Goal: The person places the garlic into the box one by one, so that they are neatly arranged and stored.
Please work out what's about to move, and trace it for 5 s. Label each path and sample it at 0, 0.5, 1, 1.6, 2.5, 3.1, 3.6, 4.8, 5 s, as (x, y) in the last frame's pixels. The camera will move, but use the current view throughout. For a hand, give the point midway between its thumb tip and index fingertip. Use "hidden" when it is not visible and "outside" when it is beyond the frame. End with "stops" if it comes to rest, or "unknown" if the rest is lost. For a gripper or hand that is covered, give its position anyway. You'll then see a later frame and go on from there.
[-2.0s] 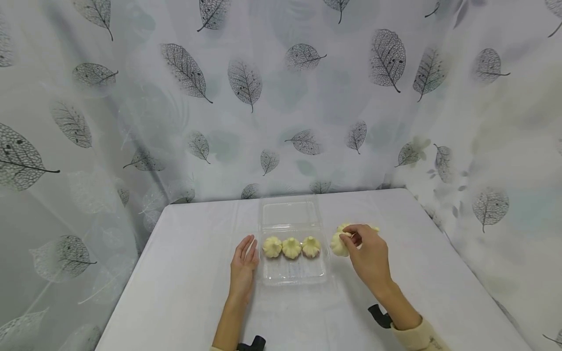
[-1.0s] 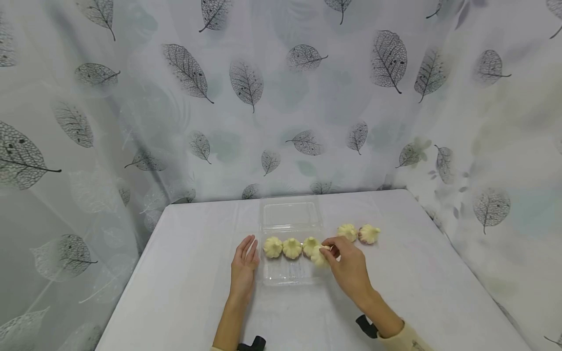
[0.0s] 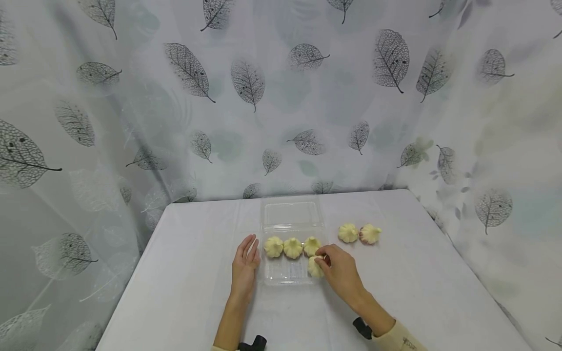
purple-tinged garlic bulb: (370, 234) (370, 234) (370, 234) (370, 234) (370, 234) (371, 229) (372, 226) (342, 231) (337, 233)
right hand: (318, 259) (319, 258) (345, 239) (375, 228) (380, 230) (384, 225) (385, 222) (356, 229) (350, 232)

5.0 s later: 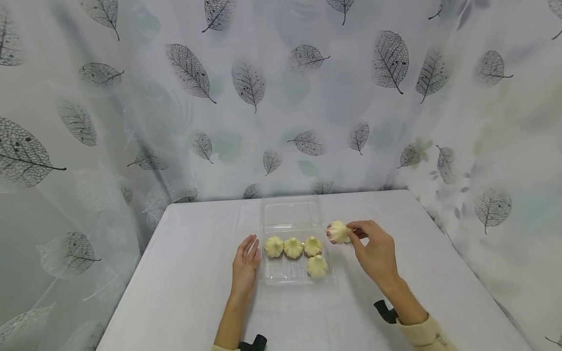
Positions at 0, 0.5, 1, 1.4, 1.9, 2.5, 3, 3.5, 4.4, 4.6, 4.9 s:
purple-tinged garlic bulb: (337, 232) (328, 235) (316, 240) (306, 248) (298, 257) (295, 266) stops
right hand: (351, 231) (342, 234) (328, 238) (315, 246) (307, 255) (303, 263) (301, 262) (319, 243) (350, 232) stops

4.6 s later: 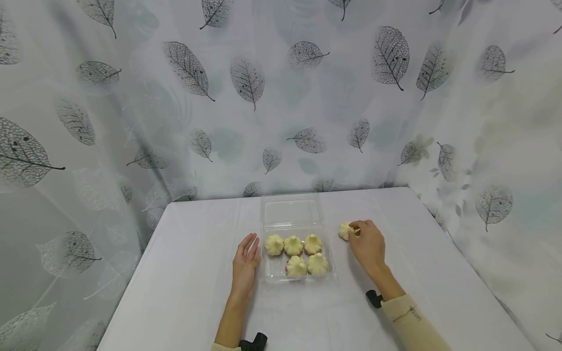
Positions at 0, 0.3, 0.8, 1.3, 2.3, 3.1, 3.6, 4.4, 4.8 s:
white garlic bulb: (347, 231) (347, 231) (346, 231) (343, 227) (329, 223) (311, 230) (300, 237) (280, 251) (276, 259)
right hand: (353, 230) (354, 230) (356, 229) (355, 225) (341, 223) (322, 231) (310, 237) (290, 252) (283, 258)

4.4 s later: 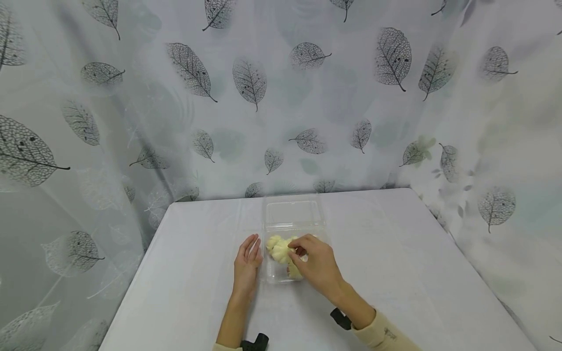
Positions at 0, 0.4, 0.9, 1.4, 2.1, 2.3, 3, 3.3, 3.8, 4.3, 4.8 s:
white garlic bulb: (282, 252) (277, 259) (275, 263) (275, 266) stops
left hand: (260, 246) (260, 246) (260, 246) (261, 245) (256, 236) (257, 231) (265, 224) (265, 223) (264, 224) (264, 224) (265, 228)
right hand: (292, 252) (285, 259) (282, 263) (279, 268) (314, 235) (326, 225) (330, 223) (329, 223) (328, 222) (328, 223) (333, 222)

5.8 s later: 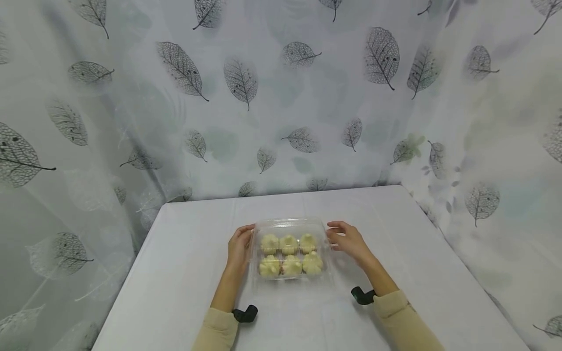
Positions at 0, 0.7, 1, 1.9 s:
left hand: (254, 229) (249, 252) (251, 258) (258, 271)
right hand: (330, 228) (334, 246) (336, 252) (335, 264)

